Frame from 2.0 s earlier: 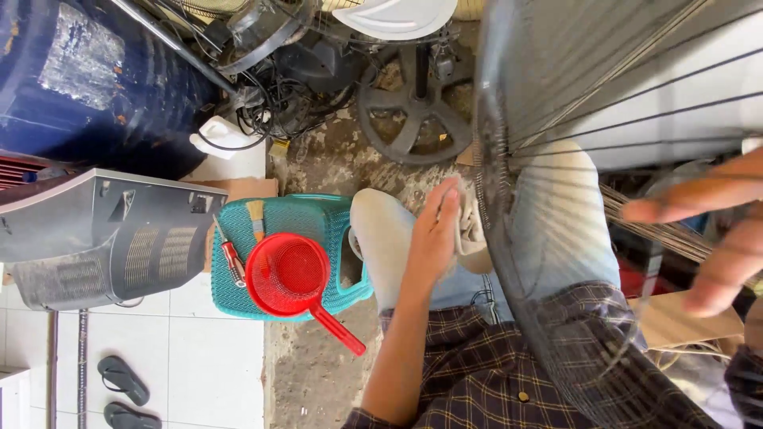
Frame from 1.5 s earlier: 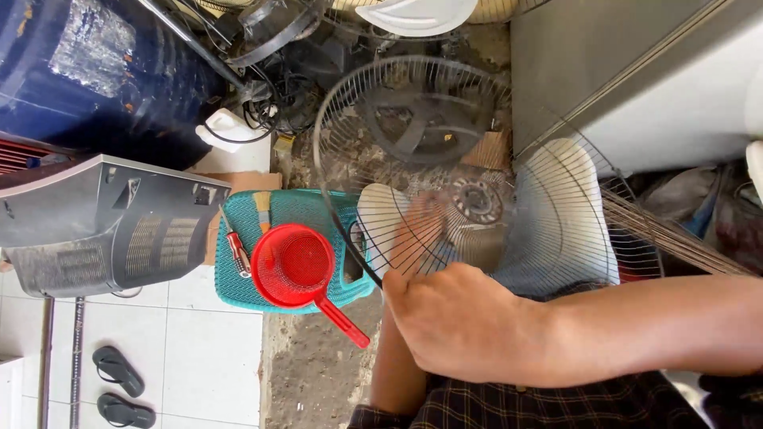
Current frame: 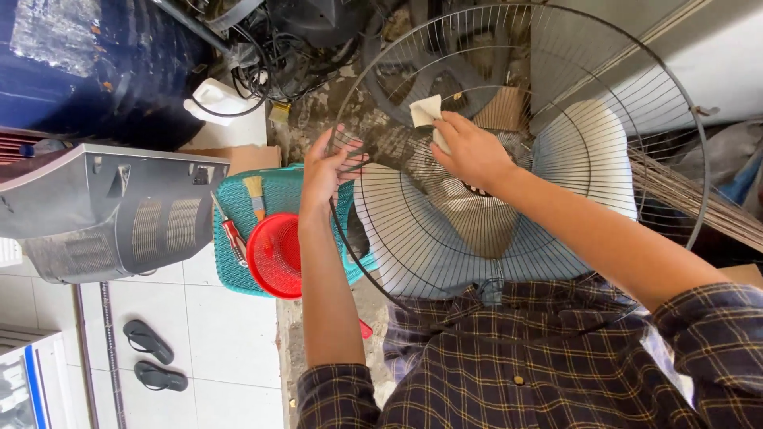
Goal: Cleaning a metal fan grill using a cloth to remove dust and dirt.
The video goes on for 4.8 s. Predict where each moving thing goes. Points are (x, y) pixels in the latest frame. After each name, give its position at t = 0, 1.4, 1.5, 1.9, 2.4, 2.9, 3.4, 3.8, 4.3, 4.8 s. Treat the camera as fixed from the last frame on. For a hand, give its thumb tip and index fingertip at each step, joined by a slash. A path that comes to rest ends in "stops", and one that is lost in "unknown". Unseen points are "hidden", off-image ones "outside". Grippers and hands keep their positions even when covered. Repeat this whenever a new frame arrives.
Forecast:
round black wire fan grill: (507, 179) (509, 185) (509, 178) (501, 197) (500, 192) (504, 189) (503, 191) stops
off-white cleaning cloth: (430, 119) (378, 86) (349, 142) (367, 75) (388, 119) (432, 105) (504, 88) (509, 136) (501, 146) (511, 103)
left hand: (343, 148)/(339, 125) (347, 206)/(335, 157) (344, 208)/(331, 160) (344, 213)/(331, 165) (343, 217)/(330, 171) (344, 216)/(333, 171) (344, 220)/(333, 173) (344, 221)/(331, 174) (344, 219)/(332, 173) (347, 226)/(333, 180)
right hand: (434, 145)/(439, 121) (376, 154)/(363, 123) (375, 183)/(347, 156) (382, 108)/(359, 79) (417, 136)/(407, 109) (459, 136)/(432, 107) (529, 73)/(545, 39) (514, 83)/(547, 114) (512, 131)/(518, 125) (478, 116)/(462, 104)

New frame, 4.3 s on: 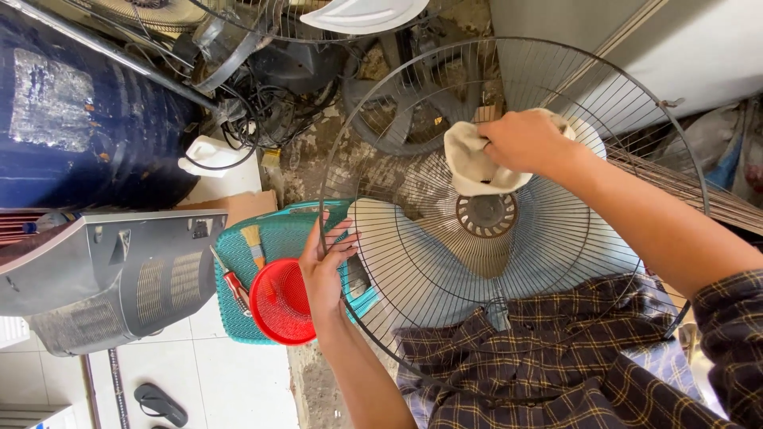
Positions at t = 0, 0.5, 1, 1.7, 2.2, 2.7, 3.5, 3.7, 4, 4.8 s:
round black wire fan grill: (494, 210) (495, 210) (494, 205) (495, 207) (495, 210) (478, 210) (472, 208) (472, 204) (466, 194) (470, 181)
off-white cleaning cloth: (483, 161) (485, 121) (407, 165) (424, 65) (455, 119) (520, 73) (520, 86) (501, 162) (491, 161) (445, 113)
left hand: (341, 255)/(323, 211) (344, 261)/(325, 218) (343, 260)/(324, 219) (344, 260)/(323, 217) (348, 265)/(326, 225) (342, 281)/(314, 242) (336, 277)/(312, 242) (337, 271)/(311, 230) (331, 255)/(308, 213) (330, 246)/(305, 205)
right hand: (491, 146)/(496, 139) (456, 137)/(438, 128) (395, 189)/(382, 179) (402, 75)/(395, 58) (448, 142)/(432, 131) (545, 83)/(546, 79) (515, 92)/(525, 87) (487, 170)/(488, 175) (463, 180)/(467, 184) (460, 117)/(460, 118)

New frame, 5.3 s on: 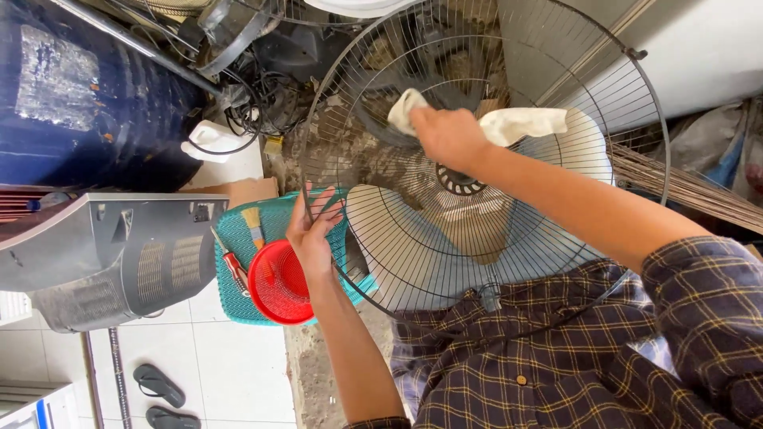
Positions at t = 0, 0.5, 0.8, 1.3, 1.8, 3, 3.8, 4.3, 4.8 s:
off-white cleaning cloth: (477, 122) (429, 169) (393, 179) (443, 198) (468, 139) (519, 116) (495, 116) (518, 48) (505, 70)
left hand: (328, 224)/(306, 182) (330, 226)/(307, 184) (326, 223)/(306, 187) (331, 226)/(308, 187) (329, 229)/(305, 191) (328, 230)/(304, 196) (330, 236)/(302, 200) (326, 236)/(302, 203) (328, 240)/(304, 209)
right hand: (422, 124)/(422, 123) (377, 174)/(374, 170) (344, 212)/(342, 211) (418, 241)/(415, 240) (436, 169)/(435, 168) (543, 76)/(552, 27) (496, 144)/(488, 118) (535, 62)/(529, 39) (522, 88)/(519, 70)

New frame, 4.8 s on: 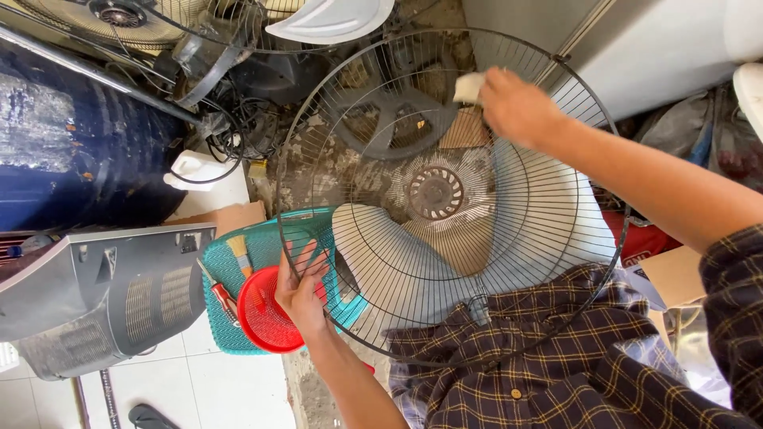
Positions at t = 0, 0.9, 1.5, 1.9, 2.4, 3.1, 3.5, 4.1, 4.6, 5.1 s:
off-white cleaning cloth: (471, 89) (478, 119) (464, 179) (447, 171) (438, 139) (479, 140) (481, 180) (464, 107) (456, 106) (425, 149)
left hand: (313, 272)/(287, 243) (319, 287)/(287, 254) (317, 285)/(287, 253) (316, 283)/(285, 249) (317, 282)/(285, 249) (319, 283)/(287, 249) stops
right hand: (490, 105)/(485, 88) (501, 150)/(506, 141) (480, 208)/(477, 197) (470, 190)/(469, 173) (463, 162)/(446, 142) (489, 152)/(502, 138) (491, 187)/(491, 177) (451, 137)/(453, 126) (435, 122)/(438, 115) (413, 177)/(407, 177)

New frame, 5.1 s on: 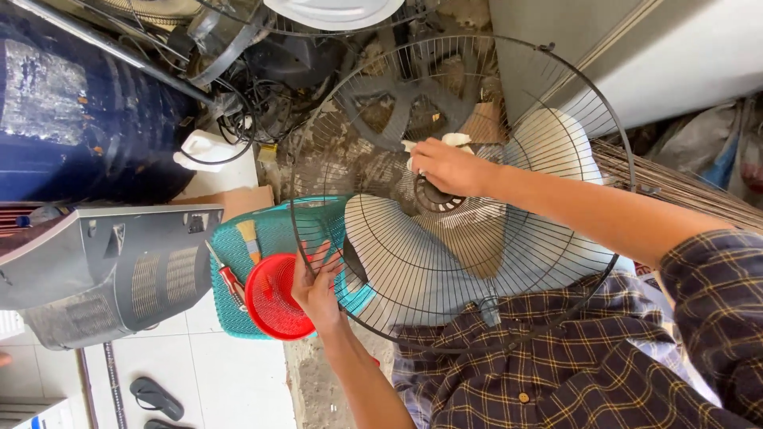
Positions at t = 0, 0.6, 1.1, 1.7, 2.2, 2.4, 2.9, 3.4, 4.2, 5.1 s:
round black wire fan grill: (445, 188) (449, 178) (449, 178) (448, 176) (456, 176) (454, 177) (455, 175) (449, 173) (445, 171) (442, 170)
off-white cleaning cloth: (441, 144) (396, 202) (389, 262) (381, 206) (353, 180) (357, 182) (309, 206) (384, 244) (396, 182) (499, 189)
left hand: (329, 274)/(299, 241) (334, 271)/(302, 239) (332, 266)/(302, 233) (334, 264)/(304, 232) (341, 264)/(310, 231) (342, 264)/(312, 233) (314, 251)/(307, 232) (307, 251)/(303, 233) stops
right hand: (426, 172)/(420, 172) (387, 234)/(370, 241) (397, 293)/(388, 300) (378, 226)/(361, 226) (356, 179)/(349, 166) (354, 210)/(352, 182) (313, 209)/(300, 194) (404, 230)/(402, 224) (422, 194)/(394, 172) (482, 208)/(463, 204)

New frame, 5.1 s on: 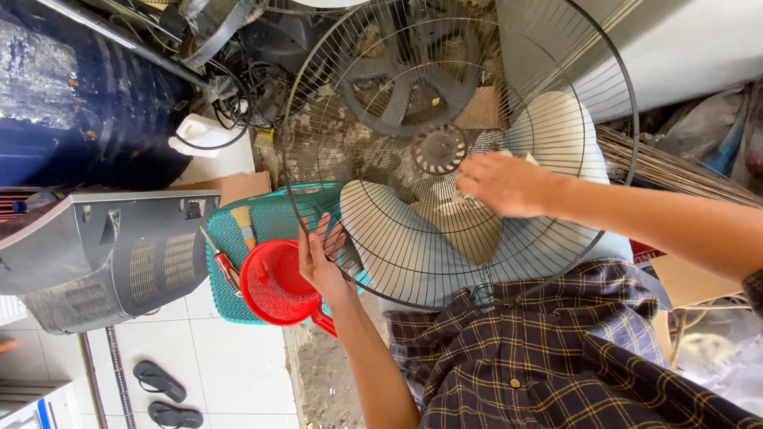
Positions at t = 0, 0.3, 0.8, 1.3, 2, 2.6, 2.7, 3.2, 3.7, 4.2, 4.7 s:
round black wire fan grill: (444, 148) (440, 146) (441, 143) (441, 143) (428, 139) (432, 144) (433, 147) (440, 164) (440, 169) stops
off-white cleaning cloth: (501, 167) (511, 201) (463, 255) (434, 240) (403, 254) (397, 231) (400, 210) (419, 185) (503, 125) (482, 100) (495, 49)
left hand: (307, 236)/(298, 219) (311, 235)/(302, 220) (354, 248)/(307, 227) (356, 254)/(309, 229) (338, 245)/(293, 219) (352, 257)/(305, 228) (359, 265)/(312, 231) (367, 286)/(316, 254) (371, 289)/(314, 259) (380, 305)/(318, 275) (386, 309)/(319, 277)
right hand: (483, 186)/(465, 183) (499, 233)/(473, 230) (489, 249)/(463, 247) (432, 236)/(428, 229) (414, 260)/(406, 253) (406, 234)/(400, 226) (407, 207)/(403, 200) (432, 181)/(426, 175) (532, 119)/(522, 112) (507, 101)/(499, 87) (515, 69)/(509, 54)

